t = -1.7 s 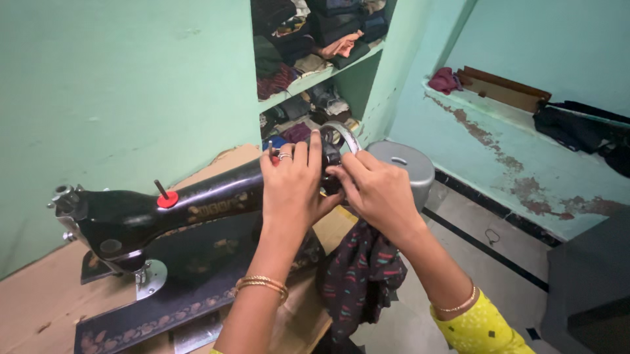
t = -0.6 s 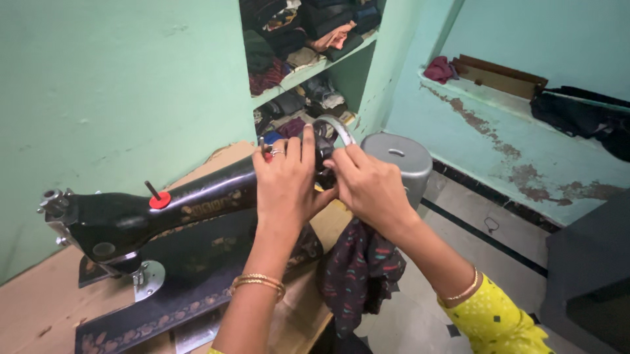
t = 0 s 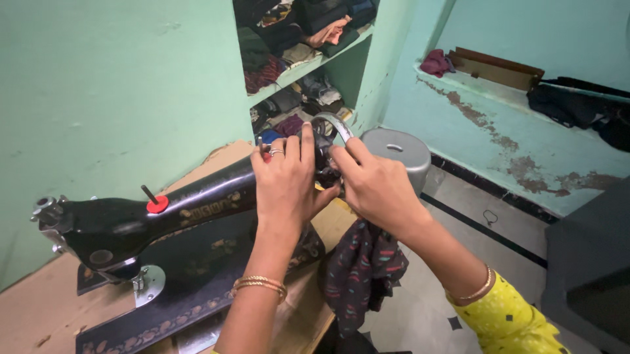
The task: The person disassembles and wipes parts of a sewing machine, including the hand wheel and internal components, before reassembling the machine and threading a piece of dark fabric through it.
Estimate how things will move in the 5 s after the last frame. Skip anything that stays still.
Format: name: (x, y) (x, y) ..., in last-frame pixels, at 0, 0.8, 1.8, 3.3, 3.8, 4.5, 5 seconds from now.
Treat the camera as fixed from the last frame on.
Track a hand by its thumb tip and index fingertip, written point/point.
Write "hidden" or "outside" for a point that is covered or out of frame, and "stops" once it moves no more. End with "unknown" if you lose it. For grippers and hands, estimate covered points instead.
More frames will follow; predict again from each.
black sewing machine: (197, 230) (196, 229) (199, 227) (205, 221) stops
dark patterned cloth: (362, 267) (362, 262) (343, 260) (333, 269) (333, 267) (340, 302) (338, 277)
left hand: (334, 191)/(303, 124) (337, 189)/(302, 123) (326, 197)/(297, 123) (304, 184)/(307, 131) (307, 180)/(306, 128) (317, 181)/(309, 131) (315, 178)/(308, 128)
right hand: (343, 172)/(336, 156) (348, 172)/(336, 159) (345, 182)/(351, 166) (338, 188)/(332, 160) (335, 171)/(334, 153) (334, 216)/(339, 210) (336, 179)/(331, 159)

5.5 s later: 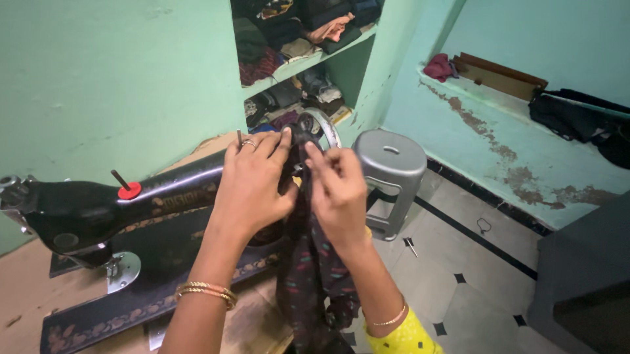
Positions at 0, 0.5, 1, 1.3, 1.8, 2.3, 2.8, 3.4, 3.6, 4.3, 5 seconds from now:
dark patterned cloth: (315, 270) (332, 229) (369, 192) (348, 224) (343, 228) (344, 235) (360, 191) (345, 231) (351, 226) (341, 254) (323, 253)
left hand: (293, 184)/(285, 130) (295, 182)/(282, 130) (297, 181)/(282, 131) (303, 181)/(283, 146) (320, 186)/(284, 141) (321, 184)/(279, 134) (327, 184)/(279, 126) (331, 193)/(275, 122) (332, 193)/(276, 124) (308, 197)/(278, 129) (230, 140)/(223, 147)
right hand: (313, 167)/(309, 145) (339, 125)/(323, 116) (383, 44)/(371, 32) (316, 137)/(291, 131) (311, 157)/(300, 145) (323, 141)/(293, 130) (379, 79)/(354, 70) (350, 144)/(324, 131) (324, 120)/(306, 107) (326, 160)/(317, 145) (339, 164)/(326, 153)

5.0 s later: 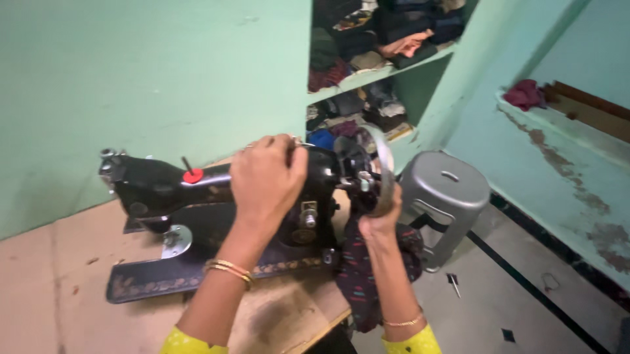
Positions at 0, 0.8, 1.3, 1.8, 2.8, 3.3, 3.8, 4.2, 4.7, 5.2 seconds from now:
black sewing machine: (226, 211) (214, 241) (180, 248) (198, 258) (194, 259) (204, 253) (202, 251) (210, 262) (203, 272) (197, 286)
dark patterned cloth: (360, 270) (324, 330) (380, 293) (378, 274) (333, 278) (334, 272) (331, 271) (326, 282) (325, 295) (318, 288)
left hand: (300, 144)/(292, 149) (189, 168)/(203, 161) (124, 137)/(138, 121) (248, 132)/(245, 68) (255, 145)/(267, 83) (236, 149)/(256, 86) (241, 155)/(263, 86) (247, 160)/(273, 91) (255, 163)/(276, 101) (255, 167)/(276, 106)
right hand: (395, 185)/(384, 172) (358, 208)/(353, 167) (316, 192)/(307, 153) (300, 188)/(288, 151) (301, 180)/(269, 167) (298, 176)/(260, 158) (325, 177)/(315, 136) (314, 218)/(340, 183) (306, 241)/(332, 214) (335, 255)/(367, 269)

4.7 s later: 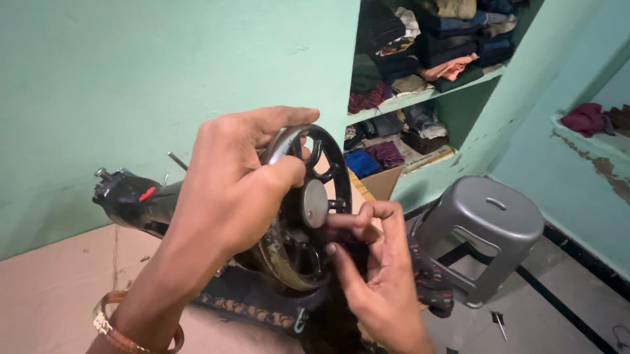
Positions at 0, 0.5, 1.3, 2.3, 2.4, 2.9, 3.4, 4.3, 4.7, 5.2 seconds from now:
black sewing machine: (236, 258) (231, 264) (220, 261) (222, 264) (222, 266) (218, 272) (220, 272) (225, 258) (241, 258) (268, 227)
dark patterned cloth: (346, 300) (338, 286) (320, 317) (340, 305) (338, 311) (392, 283) (383, 301) (347, 311) (367, 277) (385, 306)
left hand: (287, 164)/(309, 113) (287, 167)/(309, 116) (263, 166)/(290, 114) (262, 174)/(292, 115) (265, 176)/(294, 117) (260, 180)/(289, 121) (270, 175)/(292, 125) (266, 170)/(295, 118) (313, 166)/(328, 121) (416, 184)/(407, 170)
right hand: (331, 247)/(357, 221) (357, 257)/(386, 271) (325, 272)/(280, 237) (344, 231)/(318, 210) (350, 250)/(318, 226) (296, 287)/(283, 264) (275, 232)/(285, 212) (339, 235)/(329, 227) (405, 201)/(404, 186) (413, 199)/(401, 188)

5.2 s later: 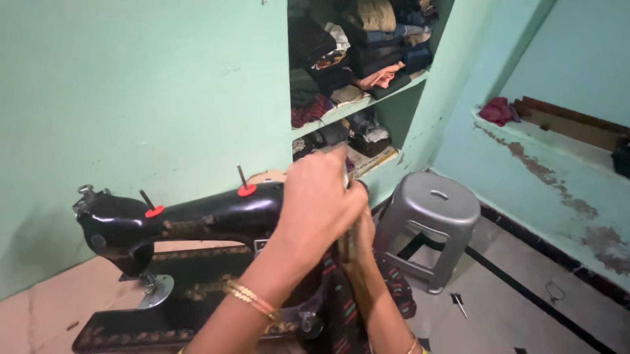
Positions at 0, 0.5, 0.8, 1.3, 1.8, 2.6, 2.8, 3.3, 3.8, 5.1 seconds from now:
black sewing machine: (217, 246) (221, 232) (218, 239) (213, 238) (210, 267) (206, 259) stops
dark patterned cloth: (346, 300) (344, 297) (342, 312) outside (361, 342) (335, 332) (329, 335) (303, 331) outside (331, 353)
left hand: (350, 181)/(341, 169) (359, 174)/(347, 174) (357, 174)/(344, 169) (351, 173)/(339, 167) (367, 201)/(351, 194) (238, 345)/(229, 315) (240, 343)/(227, 301) (246, 349)/(211, 296) (245, 344)/(203, 297) outside/(268, 324)
right hand: (358, 194)/(346, 184) (350, 196)/(346, 181) (367, 209)/(359, 200) (523, 338)/(559, 328) (298, 313)/(294, 306) (273, 351)/(245, 328) (245, 348)/(232, 326) (237, 350)/(221, 334) (302, 331)/(273, 321) (331, 293)/(318, 285)

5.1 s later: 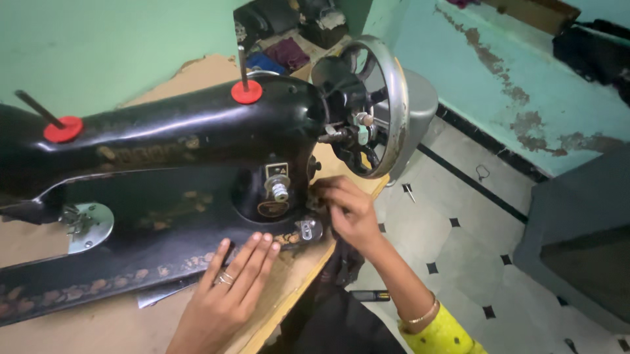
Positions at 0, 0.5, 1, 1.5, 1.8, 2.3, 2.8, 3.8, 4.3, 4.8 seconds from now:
dark patterned cloth: (343, 261) (345, 254) (350, 271) (353, 271) (387, 244) (390, 230) (393, 238) (357, 268) (354, 265) (337, 261)
left hand: (257, 281)/(271, 244) (260, 277)/(273, 242) (260, 279)/(275, 244) (294, 222)/(220, 169) (296, 204)/(261, 165) (303, 211)/(279, 178) (307, 213)/(272, 173) (310, 211)/(276, 177) (312, 214)/(286, 185) (306, 207)/(275, 179)
right hand: (334, 201)/(320, 195) (337, 206)/(321, 199) (343, 214)/(326, 207) (344, 183)/(348, 174) (318, 209)/(321, 181) (330, 252)/(323, 193) (324, 226)/(331, 173) (356, 212)/(344, 195) (334, 191)/(329, 180) (329, 173)/(330, 160)

